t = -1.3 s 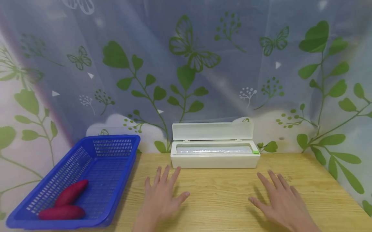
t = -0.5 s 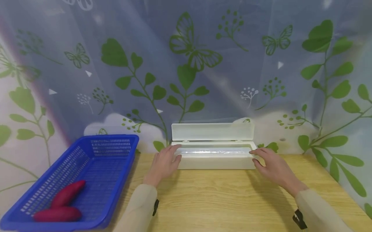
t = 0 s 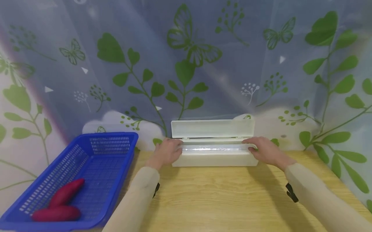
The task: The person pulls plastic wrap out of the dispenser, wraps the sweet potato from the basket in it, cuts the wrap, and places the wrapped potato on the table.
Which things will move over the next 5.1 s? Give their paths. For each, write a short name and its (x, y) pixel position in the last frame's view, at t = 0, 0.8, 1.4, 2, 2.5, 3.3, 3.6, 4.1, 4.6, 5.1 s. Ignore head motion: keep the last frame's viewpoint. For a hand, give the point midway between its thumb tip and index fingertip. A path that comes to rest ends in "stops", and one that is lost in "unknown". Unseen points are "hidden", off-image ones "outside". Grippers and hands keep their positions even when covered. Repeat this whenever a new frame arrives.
clear plastic wrap sheet: (214, 148) (214, 148) (215, 148) (216, 148) (214, 145) (213, 142) (213, 142) (214, 142) (214, 140) (214, 138)
left hand: (183, 144) (186, 145) (188, 145) (187, 146) (182, 140) (177, 132) (178, 131) (184, 135) (183, 133) (181, 127)
right hand: (242, 145) (242, 143) (243, 145) (243, 144) (244, 142) (243, 132) (244, 132) (245, 133) (246, 131) (247, 125)

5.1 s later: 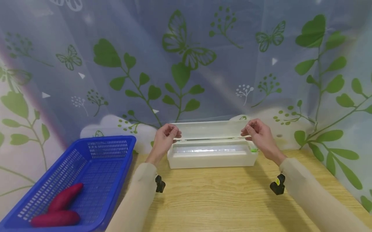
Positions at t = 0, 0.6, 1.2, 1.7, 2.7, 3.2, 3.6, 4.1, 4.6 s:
clear plastic wrap sheet: (211, 139) (211, 137) (210, 136) (210, 135) (210, 131) (211, 128) (211, 127) stops
left hand: (178, 129) (177, 127) (176, 126) (176, 125) (174, 120) (174, 117) (173, 115) (173, 114) (172, 111)
right hand: (243, 126) (245, 123) (246, 122) (247, 119) (250, 115) (253, 112) (254, 110) (256, 108) (258, 106)

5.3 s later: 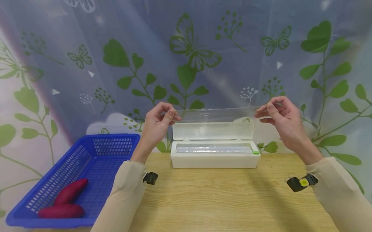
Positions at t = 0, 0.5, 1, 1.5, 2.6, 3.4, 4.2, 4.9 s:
clear plastic wrap sheet: (216, 124) (216, 123) (216, 124) (217, 125) (219, 144) (219, 153) (217, 165) (218, 180)
left hand: (175, 111) (175, 110) (175, 112) (173, 112) (172, 133) (176, 146) (180, 158) (182, 182)
right hand: (263, 107) (265, 106) (268, 108) (270, 108) (274, 131) (272, 146) (263, 160) (260, 188)

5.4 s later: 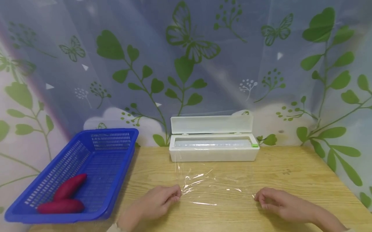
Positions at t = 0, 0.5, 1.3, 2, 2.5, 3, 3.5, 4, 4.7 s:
clear plastic wrap sheet: (216, 180) (216, 187) stops
left hand: (180, 195) (179, 210) (178, 191) (187, 183) (173, 157) (152, 144) (127, 144) (116, 149) (94, 169)
right hand: (257, 201) (256, 212) (254, 194) (251, 198) stops

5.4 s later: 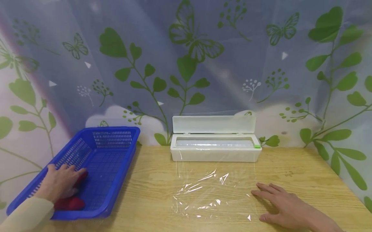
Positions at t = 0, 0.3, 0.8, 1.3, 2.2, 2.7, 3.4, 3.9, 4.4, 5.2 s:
purple-red sweet potato: (79, 178) (81, 177) (86, 177) (87, 169) (101, 161) (109, 160) (123, 160) (133, 160) (147, 159) (165, 164)
left hand: (88, 177) (88, 178) (93, 174) (96, 167) (111, 158) (119, 156) (131, 157) (140, 156) (152, 155) (171, 160)

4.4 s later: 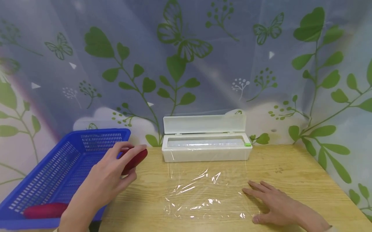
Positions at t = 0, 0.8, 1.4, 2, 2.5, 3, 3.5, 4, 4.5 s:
purple-red sweet potato: (133, 162) (154, 166) (173, 170) (186, 176) (199, 182) (208, 183) (211, 183) (209, 184) (205, 183)
left hand: (142, 157) (161, 162) (177, 165) (189, 172) (201, 178) (208, 180) (210, 179) (208, 178) (176, 205)

